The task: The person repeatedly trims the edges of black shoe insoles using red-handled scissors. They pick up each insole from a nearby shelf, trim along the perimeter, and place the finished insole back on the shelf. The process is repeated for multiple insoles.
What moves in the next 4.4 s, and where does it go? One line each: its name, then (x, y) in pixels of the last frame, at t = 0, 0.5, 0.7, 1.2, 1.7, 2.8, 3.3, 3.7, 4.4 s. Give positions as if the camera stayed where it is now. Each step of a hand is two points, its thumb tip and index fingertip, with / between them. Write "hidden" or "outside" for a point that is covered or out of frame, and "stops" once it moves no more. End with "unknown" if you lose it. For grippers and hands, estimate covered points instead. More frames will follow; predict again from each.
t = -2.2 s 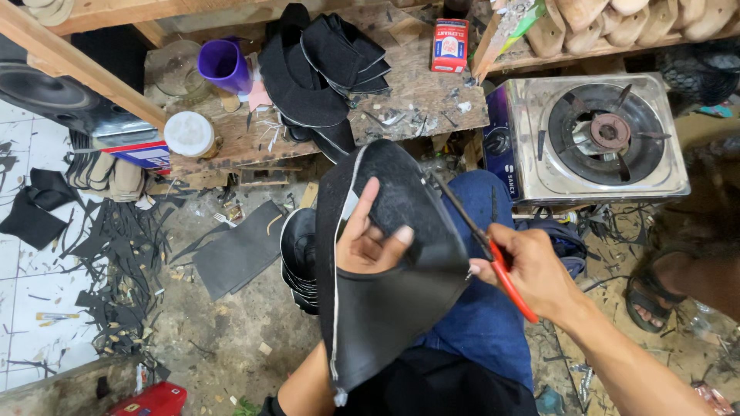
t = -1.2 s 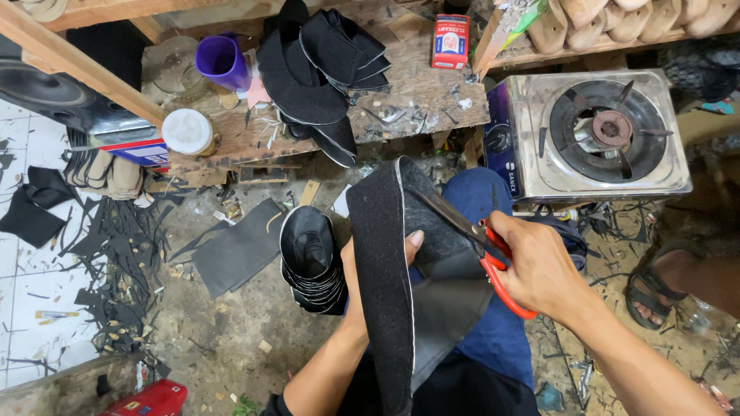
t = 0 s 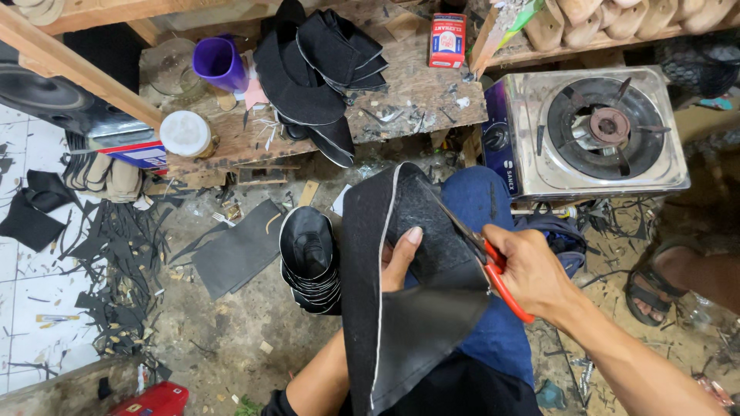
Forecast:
red-handled scissors: (483, 254) (485, 254) (482, 252) (483, 234) (487, 220) (480, 213) (514, 186) (537, 179) (540, 189)
black leather shoe piece: (405, 283) (406, 283) (402, 282) (344, 226) (366, 221) (349, 201) (417, 202) (434, 216) outside
left hand: (416, 232)/(429, 235) (420, 233)/(444, 244) (422, 234)/(443, 245) (400, 226)/(375, 170) (404, 246)/(402, 209) (406, 243)/(399, 180) (387, 234)/(368, 194) (394, 276)/(363, 263) outside
right hand: (473, 254)/(502, 256) (464, 262)/(506, 262) (465, 260)/(502, 260) (469, 255)/(507, 227) (472, 243)/(518, 211) (462, 236)/(506, 219) (481, 200)/(470, 196) (502, 191)/(512, 193) (507, 190)/(503, 193)

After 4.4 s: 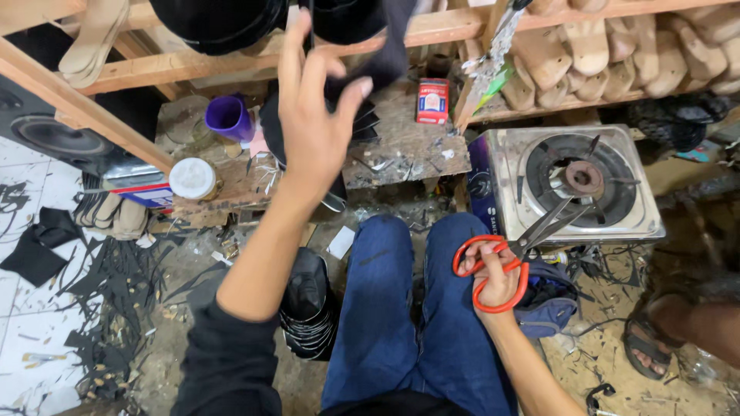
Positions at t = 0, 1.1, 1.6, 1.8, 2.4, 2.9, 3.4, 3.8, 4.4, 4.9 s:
red-handled scissors: (519, 247) (523, 242) (522, 243) (524, 243) (521, 242) (477, 272) (460, 278) (466, 286) (462, 292) (450, 288)
black leather shoe piece: (364, 46) (346, 5) (346, 5) (346, 5) (346, 5) hidden hidden hidden hidden hidden
black leather shoe piece: (356, 116) (346, 97) (342, 95) (355, 90) (358, 205) (357, 270) (342, 269) (326, 278) (355, 301) (357, 303)
left hand: (362, 84)/(334, 81) (337, 82)/(323, 78) (303, 94)/(299, 77) (302, 112)/(314, 97) (393, 210)/(389, 176) (363, 243)/(352, 198) (346, 264)/(342, 224) (360, 279)/(319, 203) (375, 282)/(328, 211) (374, 285)/(317, 215)
right hand: (489, 247)/(485, 249) (489, 243)/(484, 247) (490, 243)/(483, 247) (490, 243)/(482, 249) (490, 240)/(482, 246) (452, 277)/(479, 278) (441, 307)/(487, 280) (452, 313)/(494, 275) (457, 338)/(487, 268) (456, 316)/(474, 280)

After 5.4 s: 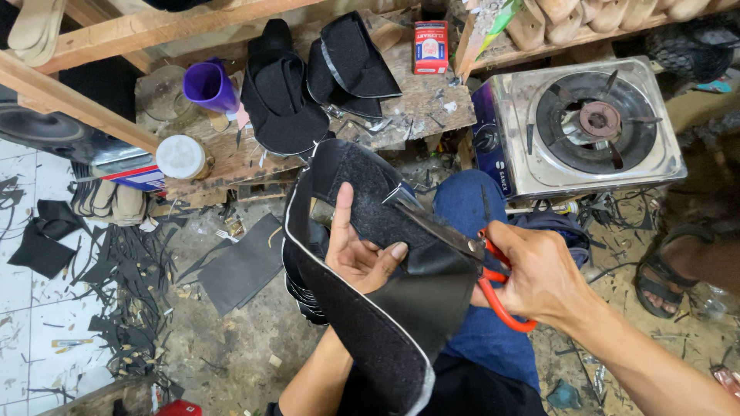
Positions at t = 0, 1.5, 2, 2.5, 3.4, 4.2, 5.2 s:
red-handled scissors: (478, 251) (508, 234) (474, 233) (470, 230) (473, 234) (473, 242) (476, 244)
black leather shoe piece: (379, 268) (380, 271) (385, 272) (379, 266) (380, 274) (391, 280) (394, 275)
left hand: (402, 245)/(339, 186) (379, 210)/(357, 181) (392, 218)/(363, 185) (405, 226)/(383, 190) (408, 228)/(376, 183) (406, 231)/(377, 191) (400, 232)/(373, 189)
right hand: (467, 291)/(500, 253) (477, 253)/(514, 242) (463, 271)/(494, 234) (453, 270)/(493, 233) (456, 277)/(503, 239) (457, 284)/(502, 249) (459, 282)/(502, 248)

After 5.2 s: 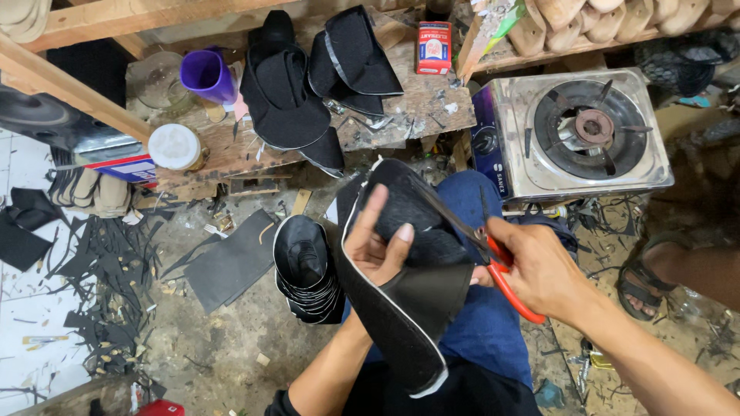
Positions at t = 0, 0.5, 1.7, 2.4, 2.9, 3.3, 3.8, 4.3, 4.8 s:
red-handled scissors: (483, 246) (490, 215) (480, 217) (536, 197) (564, 200) (530, 191) (537, 187) (548, 167) (527, 182)
black leather shoe piece: (402, 275) (379, 241) (375, 244) (390, 249) (459, 194) (437, 222) (448, 204) (451, 214) outside
left hand: (409, 232)/(382, 187) (420, 246)/(396, 181) (422, 253)/(405, 186) (424, 238)/(396, 177) (422, 245)/(422, 226) (417, 289)/(389, 281) (430, 280)/(406, 253) (398, 273)/(388, 263) (346, 60)/(329, 51)
right hand: (467, 283)/(508, 251) (467, 248)/(520, 202) (456, 245)/(498, 199) (493, 217)/(503, 210) (512, 211)/(536, 201) (523, 186)/(501, 200) (496, 201)/(509, 198) (500, 186)/(520, 177) (488, 190)/(491, 187)

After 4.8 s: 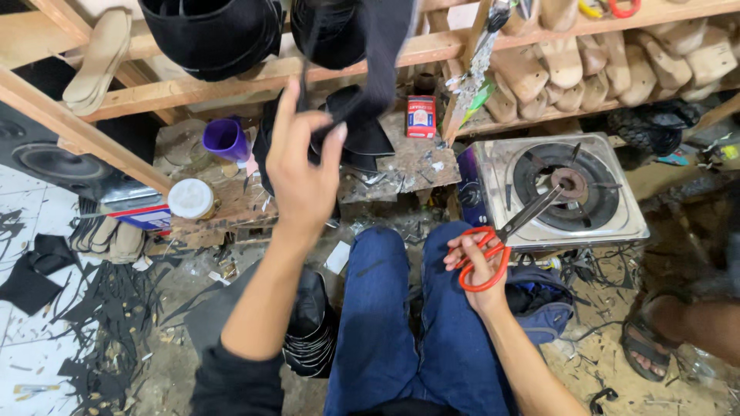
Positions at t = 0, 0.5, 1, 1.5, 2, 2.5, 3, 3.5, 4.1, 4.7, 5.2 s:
red-handled scissors: (503, 233) (503, 237) (502, 236) (505, 235) (504, 238) (501, 253) (471, 305) (471, 287) (496, 321) (465, 316) (459, 312)
black leather shoe piece: (358, 58) (340, 16) (337, 17) (337, 17) (337, 17) (337, 17) hidden hidden hidden hidden hidden
black leather shoe piece: (358, 133) (358, 133) (358, 133) (364, 117) (367, 260) (364, 304) (362, 321) (404, 355) (351, 319) (374, 331) (378, 326)
left hand: (337, 135)/(324, 128) (349, 23)/outside (359, 56)/(347, 39) (348, 99)/(337, 83) (376, 248)/(382, 211) (388, 283)/(370, 234) (387, 305)/(373, 260) (396, 322)/(394, 271) (357, 327)/(361, 292) (381, 331)/(383, 302) (389, 315)/(375, 290)
right hand: (469, 241)/(472, 238) (469, 244)/(473, 239) (468, 241)/(472, 238) (469, 242)/(473, 239) (468, 241)/(474, 240) (460, 278)/(473, 269) (430, 318)/(455, 295) (436, 311)/(461, 287) (482, 361)/(511, 313) (458, 352)/(492, 301) (465, 336)/(483, 318)

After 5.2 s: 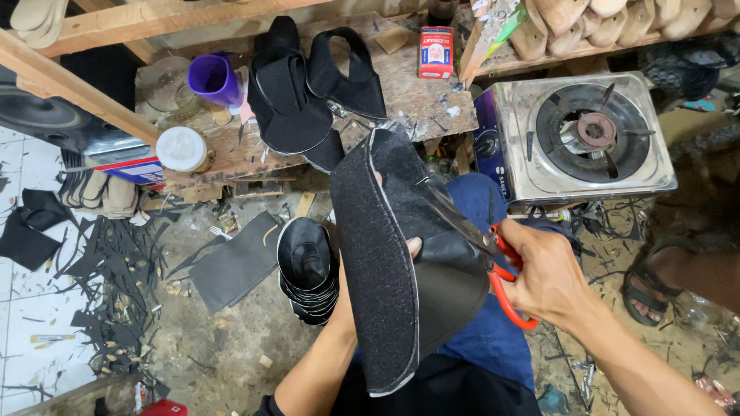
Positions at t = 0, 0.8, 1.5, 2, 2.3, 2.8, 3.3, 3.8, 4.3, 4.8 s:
red-handled scissors: (486, 244) (490, 244) (481, 237) (478, 241) (472, 242) (474, 246) (479, 238) (518, 214) (505, 190) (490, 185)
black leather shoe piece: (402, 257) (379, 274) (400, 277) (399, 270) (394, 274) (394, 274) (405, 264) (376, 266) (459, 249) (431, 102)
left hand: (416, 246)/(399, 222) (394, 228)/(360, 181) (412, 236)/(388, 192) (395, 219)/(381, 189) (402, 226)/(387, 196) (399, 232)/(384, 201) (406, 238)/(391, 200) (395, 228)/(356, 182) (428, 251)/(430, 221) (406, 189)/(384, 181)
right hand: (491, 267)/(511, 249) (469, 281)/(508, 246) (480, 259)/(517, 245) (478, 264)/(503, 242) (467, 272)/(497, 244) (469, 265)/(499, 253) (476, 260)/(507, 249) (491, 236)/(507, 247) (455, 227)/(456, 213) (459, 206)/(456, 214)

